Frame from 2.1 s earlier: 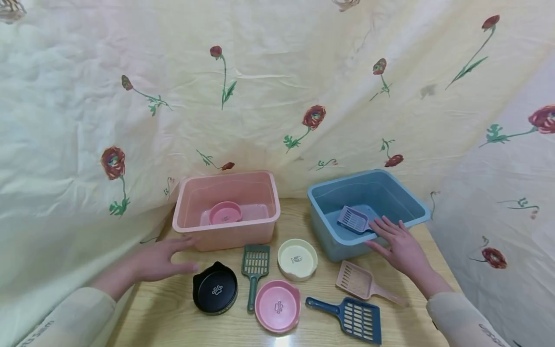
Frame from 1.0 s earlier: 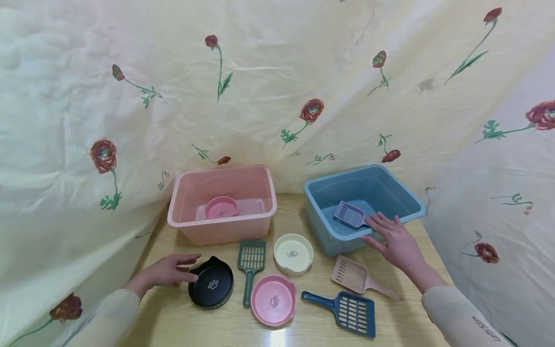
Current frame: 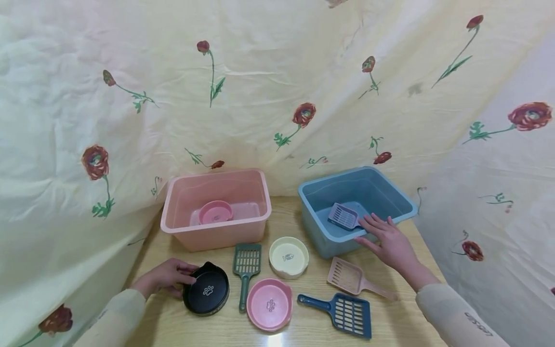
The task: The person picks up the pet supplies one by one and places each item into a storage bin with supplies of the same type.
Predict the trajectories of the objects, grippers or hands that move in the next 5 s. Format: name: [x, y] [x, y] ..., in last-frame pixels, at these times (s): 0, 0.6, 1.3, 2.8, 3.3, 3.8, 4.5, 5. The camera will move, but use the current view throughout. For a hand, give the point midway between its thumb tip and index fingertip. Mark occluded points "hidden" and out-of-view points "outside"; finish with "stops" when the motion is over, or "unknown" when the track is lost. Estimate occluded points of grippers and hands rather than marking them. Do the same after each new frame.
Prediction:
black cat-ear pet bowl: [206, 289] [207, 290] [196, 283] [231, 193] [242, 206] [244, 208] [240, 211] [240, 211]
left hand: [205, 276] [202, 277] [193, 266] [229, 179] [240, 195] [242, 199] [243, 193] [238, 175]

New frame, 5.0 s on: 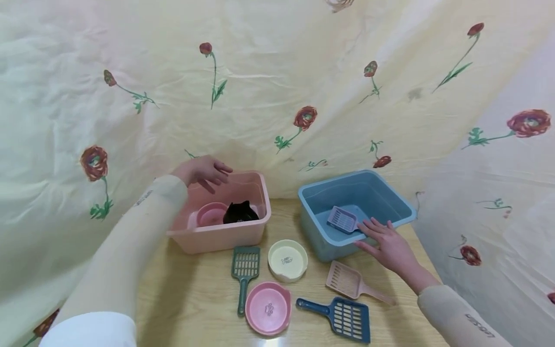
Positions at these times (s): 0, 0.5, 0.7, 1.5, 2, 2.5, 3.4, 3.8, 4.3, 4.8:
left hand: [239, 177] [232, 189] [235, 201] [266, 240] [281, 246] [285, 249] [291, 251] [296, 253] stops

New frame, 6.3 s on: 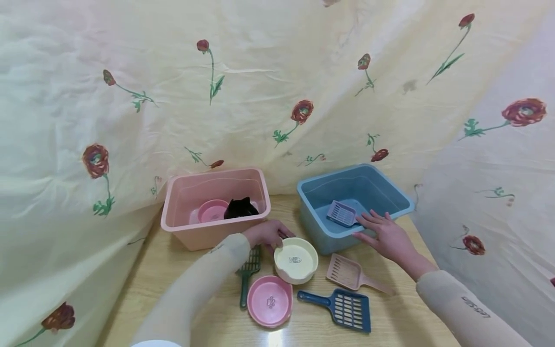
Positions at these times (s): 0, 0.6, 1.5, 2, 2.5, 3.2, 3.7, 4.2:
cream pet bowl: [296, 260] [294, 257] [251, 210] [222, 200] [211, 198] [207, 202] [204, 212] [201, 214]
left hand: [296, 244] [296, 237] [254, 189] [226, 181] [214, 181] [209, 188] [213, 199] [212, 197]

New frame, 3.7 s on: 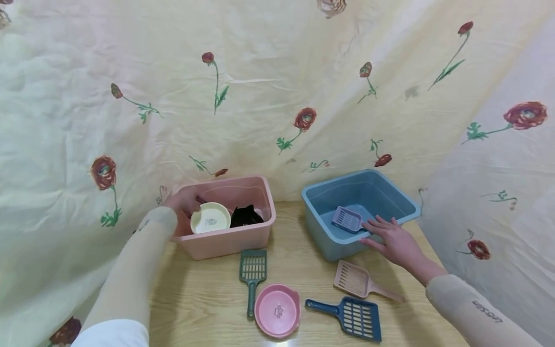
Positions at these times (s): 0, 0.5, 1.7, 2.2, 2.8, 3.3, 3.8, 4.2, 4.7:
left hand: [218, 206] [217, 205] [259, 221] [285, 250] [285, 276] [288, 284] [287, 288] stops

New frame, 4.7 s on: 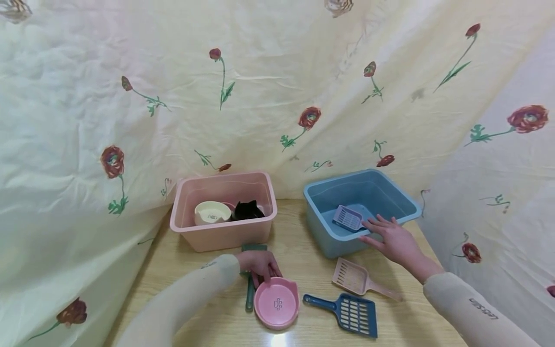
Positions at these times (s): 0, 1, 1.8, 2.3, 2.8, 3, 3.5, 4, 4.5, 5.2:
pink cat-ear pet bowl: [277, 303] [260, 253] [220, 201] [212, 197] [216, 209] [223, 213] [251, 212] stops
left hand: [284, 283] [267, 231] [224, 184] [215, 183] [222, 194] [224, 192] [228, 189] [232, 184] [229, 204] [229, 226]

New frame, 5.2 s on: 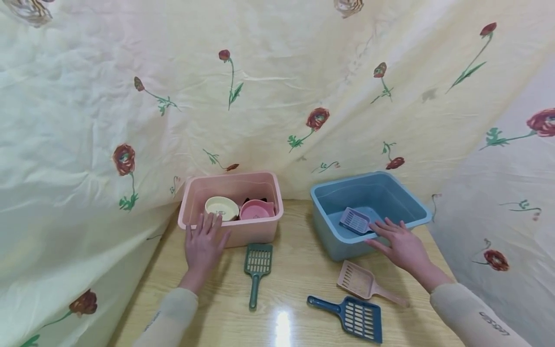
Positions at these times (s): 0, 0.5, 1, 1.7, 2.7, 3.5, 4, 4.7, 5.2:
green litter scoop: [258, 268] [258, 268] [258, 268] [258, 268] [258, 268] [258, 268] [258, 268] [262, 268] [274, 264]

